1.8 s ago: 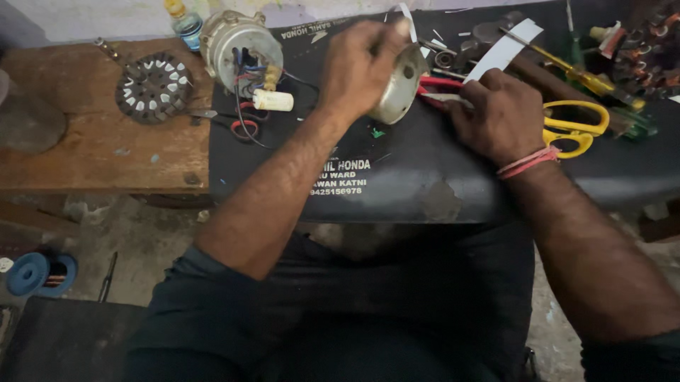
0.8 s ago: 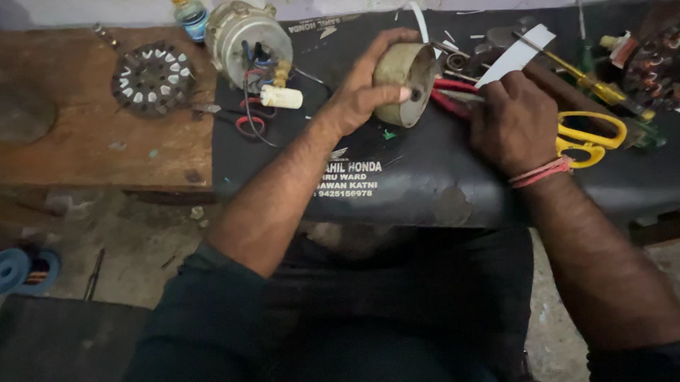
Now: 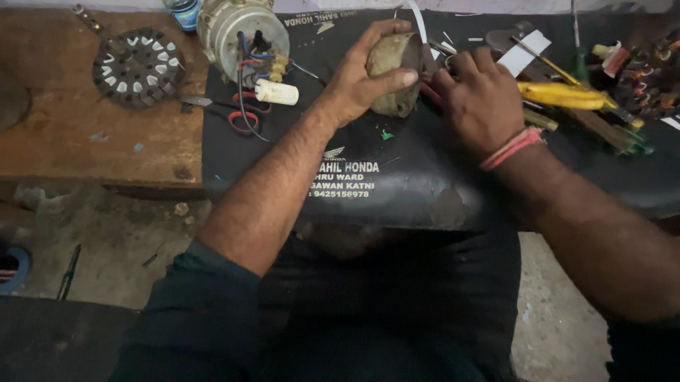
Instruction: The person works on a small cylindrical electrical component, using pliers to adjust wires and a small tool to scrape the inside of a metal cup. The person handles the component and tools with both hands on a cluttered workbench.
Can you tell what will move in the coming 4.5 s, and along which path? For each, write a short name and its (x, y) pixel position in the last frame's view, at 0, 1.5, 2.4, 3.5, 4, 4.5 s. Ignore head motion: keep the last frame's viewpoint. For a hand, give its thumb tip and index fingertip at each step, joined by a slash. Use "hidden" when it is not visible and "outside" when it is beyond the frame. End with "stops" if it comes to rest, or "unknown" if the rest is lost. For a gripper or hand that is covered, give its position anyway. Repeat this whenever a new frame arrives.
yellow-handled scissors: (542, 95) (536, 113) (548, 119) (531, 70) (521, 124) (561, 126)
left hand: (408, 80)/(406, 31) (411, 78)/(420, 31) (414, 81)/(422, 33) (405, 77)/(410, 34) (402, 71)/(408, 31) (406, 76)/(413, 34)
right hand: (445, 91)/(440, 75) (434, 110)/(430, 95) (441, 119)/(431, 97) (431, 96)/(432, 78) (424, 110)/(422, 98) (426, 107)/(435, 104)

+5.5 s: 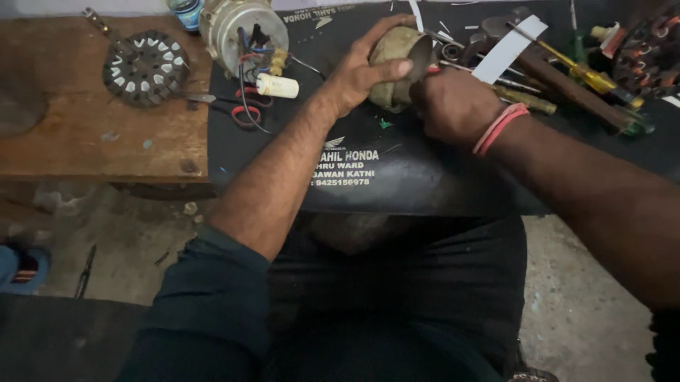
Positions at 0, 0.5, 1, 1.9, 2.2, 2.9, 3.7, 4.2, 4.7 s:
round metal cup: (401, 70) (396, 76) (407, 76) (395, 67) (386, 77) (386, 77) (401, 26) (428, 69) (433, 79)
yellow-handled scissors: (547, 114) (543, 117) (552, 166) (593, 134) (628, 106) outside (591, 88) (593, 93) (593, 93)
left hand: (403, 71)/(411, 23) (403, 73)/(411, 25) (405, 87)/(411, 31) (394, 107)/(404, 22) (459, 98)/(461, 47) (393, 13)/outside (404, 71)/outside (388, 41)/(421, 45) (262, 81)/(240, 65)
right hand: (427, 109)/(426, 106) (431, 111)/(429, 102) (479, 82)/(476, 70) (491, 98)/(499, 89) (492, 79)/(490, 71) (539, 62)/(552, 59) (497, 88)/(500, 74) (437, 115)/(481, 40) (404, 120)/(469, 38)

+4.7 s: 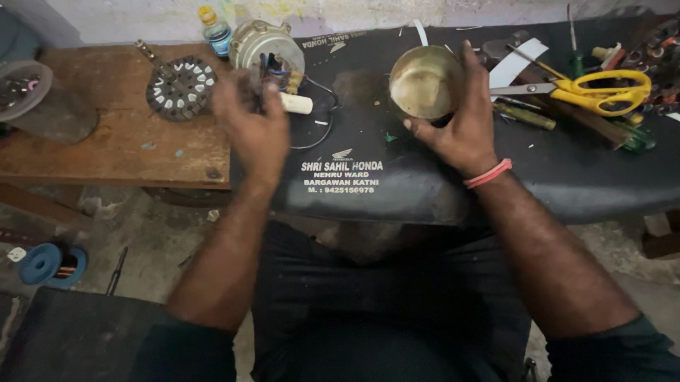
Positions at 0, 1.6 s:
round metal cup: (426, 84) (401, 99)
black motor wire: (313, 143) (310, 102)
left hand: (273, 89)/(253, 76) (368, 117)/(368, 126)
right hand: (407, 124)/(467, 44) (577, 20)/(574, 2)

